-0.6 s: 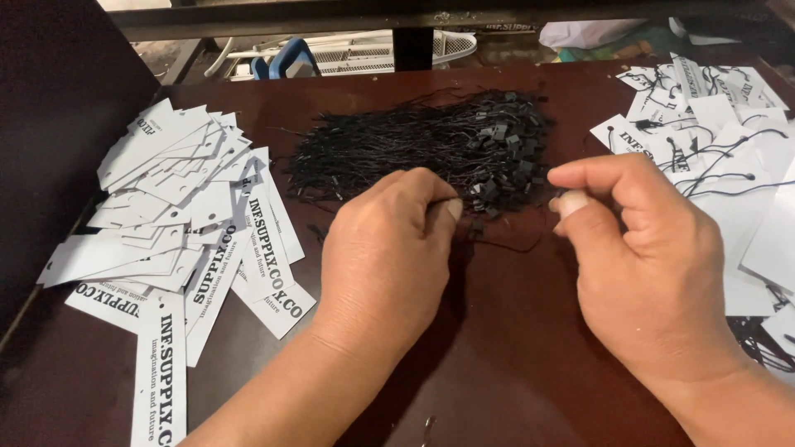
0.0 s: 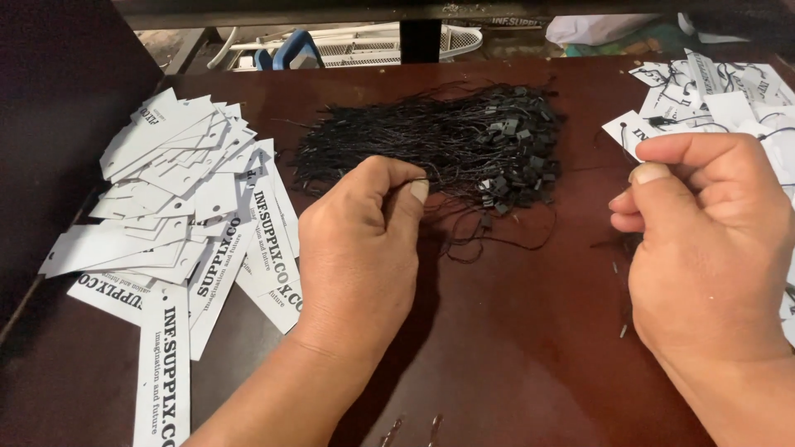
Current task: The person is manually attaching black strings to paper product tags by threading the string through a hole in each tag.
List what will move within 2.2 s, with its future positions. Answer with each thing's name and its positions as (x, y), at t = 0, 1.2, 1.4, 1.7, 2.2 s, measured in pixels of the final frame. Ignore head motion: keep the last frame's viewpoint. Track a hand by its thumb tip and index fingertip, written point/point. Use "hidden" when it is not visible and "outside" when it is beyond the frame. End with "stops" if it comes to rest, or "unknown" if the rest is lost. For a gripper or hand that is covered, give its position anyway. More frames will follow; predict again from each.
small bunch of black tag strings: (621, 248) (622, 242) (615, 243) (623, 241) (637, 239)
left hand: (414, 186)/(422, 190) (398, 181)/(398, 188) (374, 173)/(387, 175) (409, 188)/(431, 176) (375, 198)/(383, 209)
right hand: (649, 166)/(649, 153) (639, 168)/(647, 156) (621, 188)/(616, 172) (617, 207)/(597, 193) (665, 163)/(672, 144)

